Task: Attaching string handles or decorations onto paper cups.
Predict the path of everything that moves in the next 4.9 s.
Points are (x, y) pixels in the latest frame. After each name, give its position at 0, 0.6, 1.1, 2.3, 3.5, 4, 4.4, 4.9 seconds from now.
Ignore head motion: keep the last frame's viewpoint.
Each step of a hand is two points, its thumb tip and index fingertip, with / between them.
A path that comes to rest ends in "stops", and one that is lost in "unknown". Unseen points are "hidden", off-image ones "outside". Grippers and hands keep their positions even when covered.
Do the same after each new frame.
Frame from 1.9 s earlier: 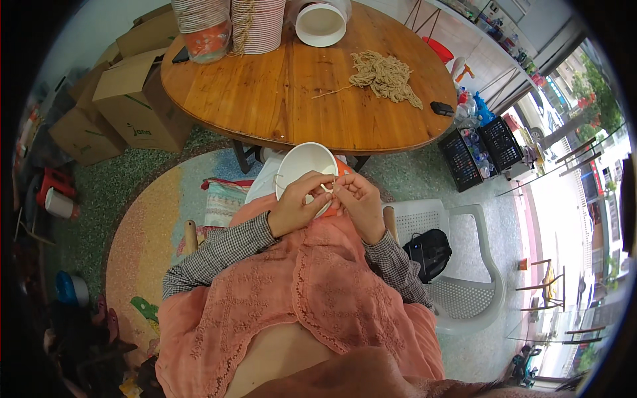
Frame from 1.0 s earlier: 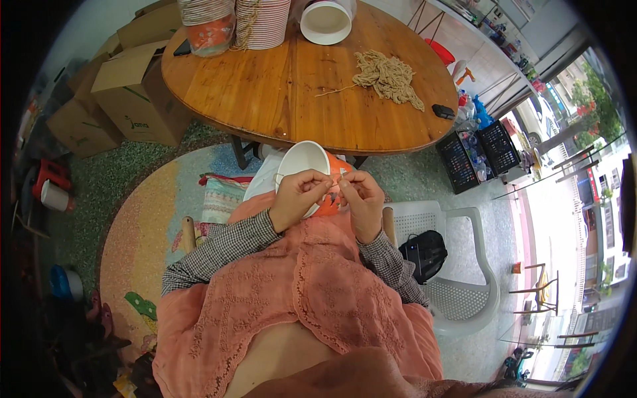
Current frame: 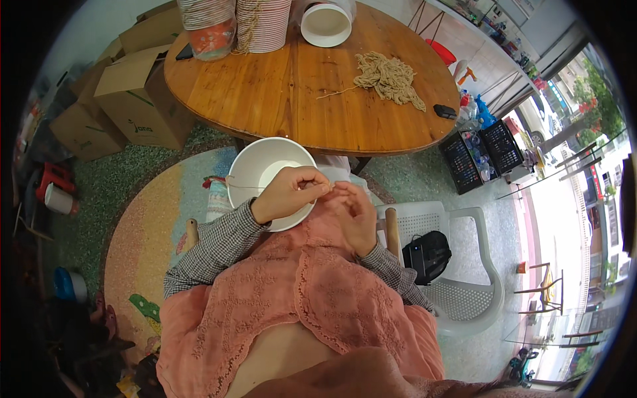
orange patterned paper cup: (273, 182) (289, 172) (279, 168) (319, 182) (342, 178) (301, 180) (321, 185) (321, 183)
tan twine string: (261, 188) (277, 181) (280, 168) (347, 196) (337, 178) (319, 196) (320, 184) (307, 178)
left hand: (327, 189)/(329, 191) (339, 189)/(341, 189) (333, 175)/(330, 178) (349, 228)/(351, 226) (308, 187)/(311, 190) (294, 195)/(296, 193) (305, 179)/(308, 178) (300, 176)/(306, 173)
right hand: (331, 204)/(335, 183) (351, 188)/(352, 184) (355, 186)/(356, 182) (326, 157)/(320, 159) (322, 207)/(323, 185) (310, 218)/(304, 210) (335, 188)/(334, 183) (311, 183)/(308, 181)

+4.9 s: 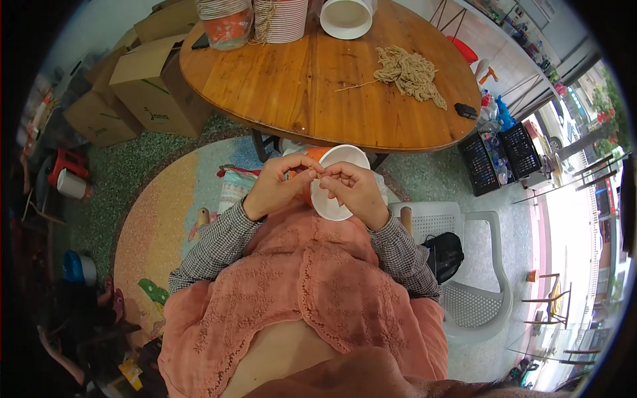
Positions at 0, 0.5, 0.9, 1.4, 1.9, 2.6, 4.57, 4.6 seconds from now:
orange patterned paper cup: (335, 179) (335, 179) (336, 179) (335, 179) (334, 180) (335, 180) (311, 163) (308, 160)
tan twine string: (321, 174) (323, 177) (326, 177) (325, 178) (319, 177) (321, 182) (321, 193) (321, 194)
left hand: (314, 172)/(320, 169) (313, 172)/(319, 172) (321, 175)/(324, 170) (322, 176)/(322, 170) (312, 169)/(320, 175) (314, 181)/(315, 174) (282, 199)/(290, 190) (278, 195)/(284, 186)
right hand: (325, 179)/(322, 176) (326, 176)/(326, 175) (331, 176)/(331, 175) (331, 176)/(331, 173) (326, 177)/(325, 174) (330, 181)/(328, 180) (369, 187)/(366, 184) (368, 192)/(365, 188)

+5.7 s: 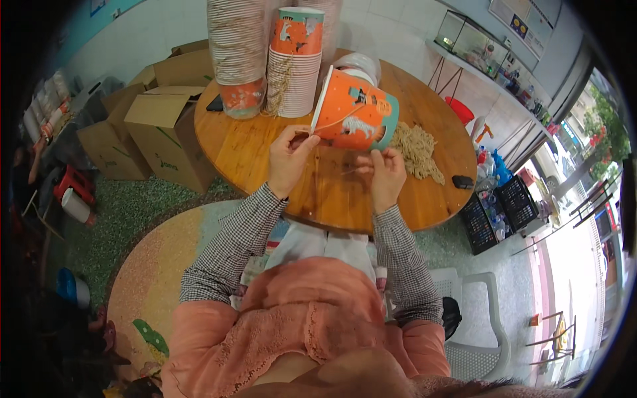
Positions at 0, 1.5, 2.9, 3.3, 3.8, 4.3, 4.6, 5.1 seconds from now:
orange patterned paper cup: (354, 111) (299, 29) (300, 41) stops
tan twine string: (340, 119) (291, 59) (291, 59) (291, 59) (291, 59) (291, 59) hidden hidden
orange patterned paper cup: (353, 90) (353, 90) (351, 87) (356, 90) (328, 123) (312, 131) stops
tan twine string: (353, 171) (353, 171) (353, 171) (353, 171) (353, 171) (369, 164) (374, 173) (370, 185)
left hand: (316, 140)/(312, 129) (295, 165)/(290, 152) (291, 165)/(287, 152) (290, 165)/(286, 152) (283, 154)/(275, 134) (276, 154)/(269, 133) (284, 180)/(286, 177) (330, 206)/(325, 216)
right hand: (376, 149)/(379, 147) (310, 15)/(314, 9) (364, 73)/(363, 72) (369, 71)/(369, 65) (347, 103)/(347, 102) (351, 174)/(352, 173) (352, 191)/(353, 188) (344, 211)/(343, 206)

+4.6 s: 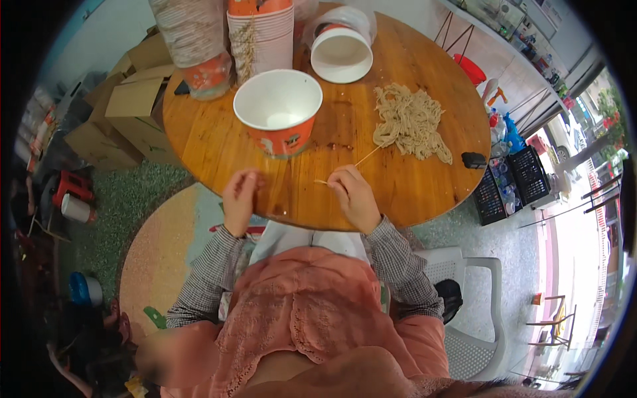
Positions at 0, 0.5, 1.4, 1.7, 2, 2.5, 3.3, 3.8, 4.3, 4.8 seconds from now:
orange patterned paper cup: (279, 112) (279, 112) (279, 112) (279, 112) (279, 112) (279, 112) (278, 152) (312, 188) (310, 208) (300, 202)
tan twine string: (361, 160) (355, 180) (354, 185) (357, 188) (366, 187) (374, 176) (383, 174) (389, 188) (382, 206) (378, 205)
left hand: (254, 172)/(258, 167) (305, 207)/(301, 217) (300, 222)/(294, 220) (304, 215)/(301, 210) (312, 202)/(312, 196) (332, 178)/(337, 169) (264, 185)/(270, 160) (305, 208)/(309, 193) (309, 233)/(313, 215) (310, 235)/(315, 217)
right hand: (335, 183)/(336, 179) (321, 215)/(320, 209) (313, 228)/(316, 221) (321, 217)/(324, 213) (329, 206)/(333, 201) (355, 184)/(353, 189) (367, 182)/(360, 181) (358, 207)/(359, 203) (343, 232)/(348, 227) (338, 231)/(344, 224)

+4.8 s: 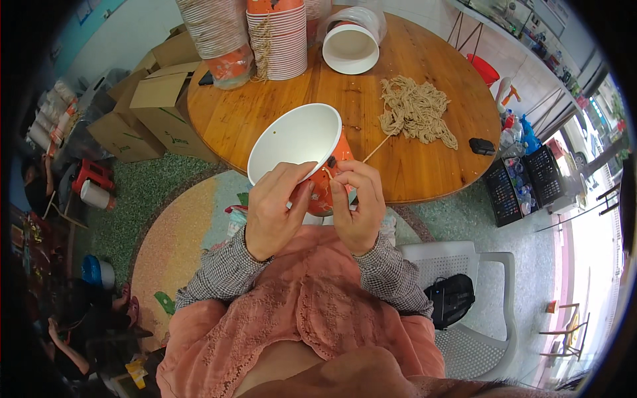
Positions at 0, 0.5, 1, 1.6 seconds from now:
orange patterned paper cup: (303, 157) (302, 158) (302, 142) (308, 137)
left hand: (309, 184)/(314, 164) (312, 184)/(318, 164) (319, 170)/(325, 152) (328, 175)/(324, 175)

